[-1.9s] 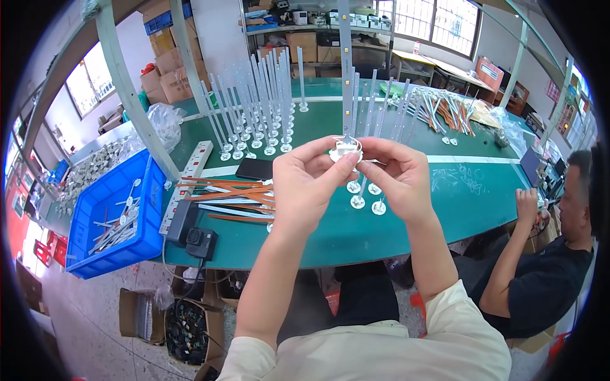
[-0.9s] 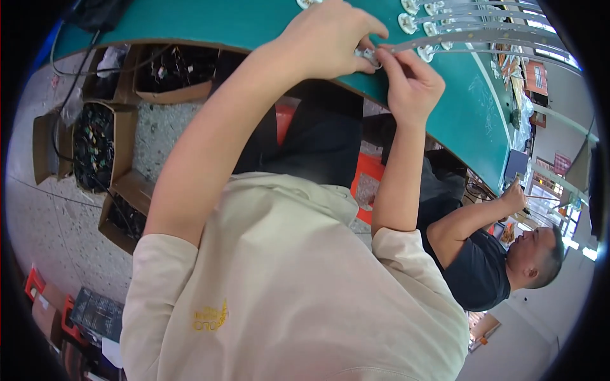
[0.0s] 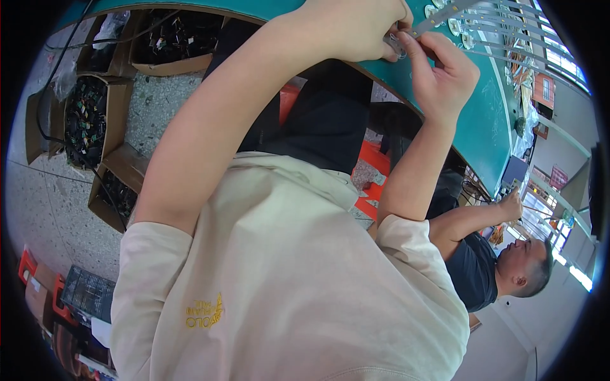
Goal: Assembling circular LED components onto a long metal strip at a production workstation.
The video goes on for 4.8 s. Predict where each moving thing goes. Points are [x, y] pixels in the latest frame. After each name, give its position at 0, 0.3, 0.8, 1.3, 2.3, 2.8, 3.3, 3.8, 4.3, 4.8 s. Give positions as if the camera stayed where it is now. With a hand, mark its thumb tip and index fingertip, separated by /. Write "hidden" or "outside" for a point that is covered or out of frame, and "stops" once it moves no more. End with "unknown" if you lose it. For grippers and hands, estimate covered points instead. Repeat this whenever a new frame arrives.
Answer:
LED strip with round white base: [448, 11] [497, 51] [496, 52] [491, 76] [497, 72] [498, 63] [491, 61] [506, 60] [526, 181] [529, 90]
left hand: [397, 47]/[393, 31] [398, 49]/[395, 33] [393, 49]/[393, 34] [393, 49]/[394, 33] [391, 50]/[394, 33] [392, 51]/[395, 33] [394, 49]/[394, 34] [386, 46]/[397, 25] [391, 44]/[401, 13] [385, 38]/[386, 20]
right hand: [404, 34]/[414, 39] [411, 40]/[416, 41] [413, 42]/[422, 41] [414, 47]/[432, 41] [408, 48]/[420, 43] [405, 43]/[413, 42] [402, 42]/[409, 43] [402, 41]/[408, 41] [452, 95]/[462, 102] [470, 62]/[473, 66]

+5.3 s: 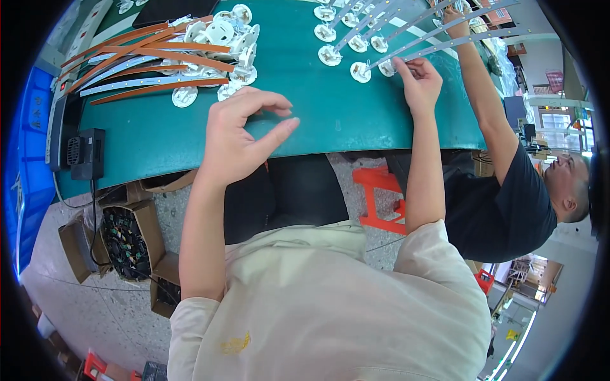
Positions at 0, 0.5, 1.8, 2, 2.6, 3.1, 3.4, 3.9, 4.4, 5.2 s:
LED strip with round white base: hidden hidden [116, 56] [119, 37] outside [429, 84] [424, 104] [406, 77] [397, 81] [391, 68]
left hand: [289, 123]/[285, 108] [291, 129]/[286, 113] [303, 126]/[294, 116] [305, 125]/[296, 115] [303, 125]/[277, 122] [318, 132]/[311, 113] [306, 140]/[311, 116] [301, 132]/[299, 119] [284, 129]/[294, 118] [292, 136]/[296, 116]
right hand: [395, 61]/[401, 60] [382, 113]/[393, 109] [157, 37]/[161, 28] [160, 12]/[164, 7] [314, 31]/[314, 28] [351, 112]/[350, 110] [339, 121]/[340, 119] [322, 116]/[323, 110] [319, 115]/[323, 108] [320, 106]/[323, 101]

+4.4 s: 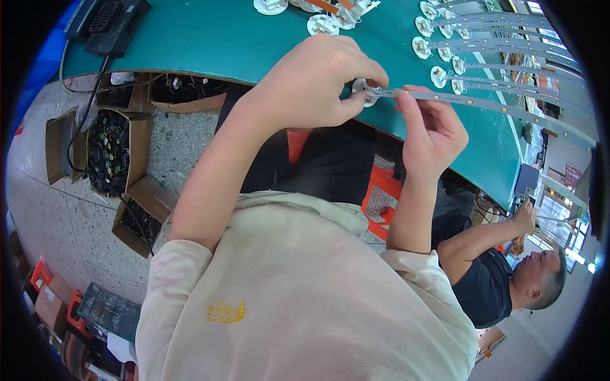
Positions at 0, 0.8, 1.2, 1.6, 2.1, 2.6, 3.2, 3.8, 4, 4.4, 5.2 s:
LED strip with round white base: [486, 105] [484, 93] [485, 102] [487, 102] [490, 76] [473, 92] [477, 101] [485, 94] [478, 70] [492, 81] [493, 80]
left hand: [359, 89]/[376, 84] [359, 100]/[377, 83] [369, 93]/[395, 68] [374, 97]/[369, 88] [375, 89]/[374, 83] [375, 90]/[386, 59] [372, 90]/[381, 65] [368, 90]/[382, 62] [369, 89]/[383, 61] [375, 78]/[382, 62] [375, 82]/[382, 64]
right hand: [400, 94]/[406, 90] [404, 86]/[408, 83] [409, 85]/[413, 83] [410, 84]/[413, 85] [396, 79]/[403, 75] [400, 82]/[405, 79] [398, 85]/[404, 82] [393, 85]/[402, 84] [392, 83]/[400, 82] stops

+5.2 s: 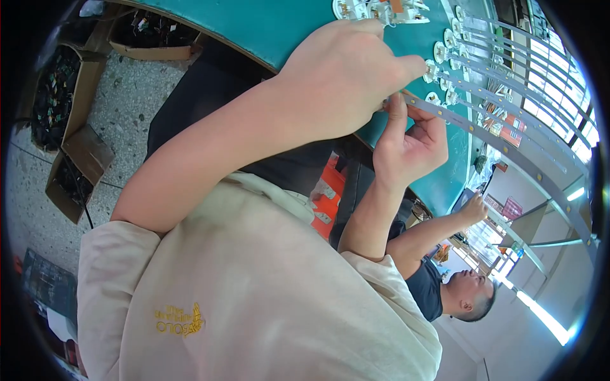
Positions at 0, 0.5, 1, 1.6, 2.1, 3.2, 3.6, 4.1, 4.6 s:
LED strip with round white base: [500, 145] [489, 212] [491, 170] [500, 259] stops
LED strip with round white base: hidden outside outside outside outside [492, 152] [477, 151] [475, 144] [465, 159]
left hand: [378, 91]/[395, 77] [385, 109]/[386, 68] [368, 92]/[371, 66] [372, 96]/[375, 75] [378, 100]/[387, 75] [368, 120]/[383, 98] [363, 110]/[370, 107] [362, 101]/[377, 100] [350, 112]/[386, 104]
right hand: [396, 94]/[403, 95] [437, 142]/[439, 143] [452, 133]/[451, 137] [428, 120]/[432, 125] outside [412, 119]/[420, 115] [406, 126]/[417, 123] [384, 117]/[394, 115] [382, 121]/[393, 118]

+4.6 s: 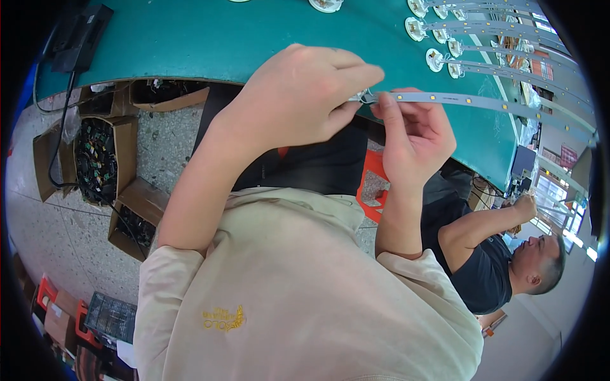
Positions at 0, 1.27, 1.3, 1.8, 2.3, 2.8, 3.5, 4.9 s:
LED strip with round white base: [477, 102] [462, 108] [466, 98] [490, 102] [489, 120] [495, 94] [533, 174] hidden
left hand: [347, 97]/[375, 77] [356, 92]/[395, 53] [356, 92]/[395, 53] [357, 93]/[393, 54] [360, 82]/[380, 61] [353, 83]/[380, 47] [339, 59]/[350, 35] [347, 70]/[355, 51]
right hand: [381, 95]/[391, 88] [377, 88]/[391, 85] [375, 87]/[389, 84] [377, 85]/[390, 81] [377, 86]/[391, 83] [375, 81]/[386, 79] [487, 122]/[490, 125] outside

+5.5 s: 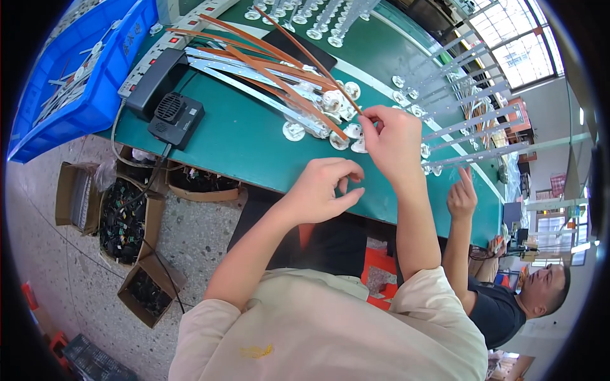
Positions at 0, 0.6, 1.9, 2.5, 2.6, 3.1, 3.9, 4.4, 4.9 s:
LED strip with round white base: [313, 59] [415, 92] [435, 175] [430, 175] [430, 174] [435, 180] [430, 168] [436, 176] [441, 177]
left hand: [357, 191]/[359, 179] [357, 186]/[356, 173] [352, 202]/[360, 193] [360, 199]/[374, 173] [359, 199]/[374, 173] [360, 200]/[375, 174] [363, 195]/[378, 165] [361, 192]/[375, 167] [355, 179]/[359, 147]
right hand: [364, 119]/[367, 114] [384, 136]/[387, 133] [380, 195]/[384, 191] [378, 188]/[381, 183] [377, 189]/[381, 183] [376, 189]/[381, 186] [373, 189]/[378, 186] stops

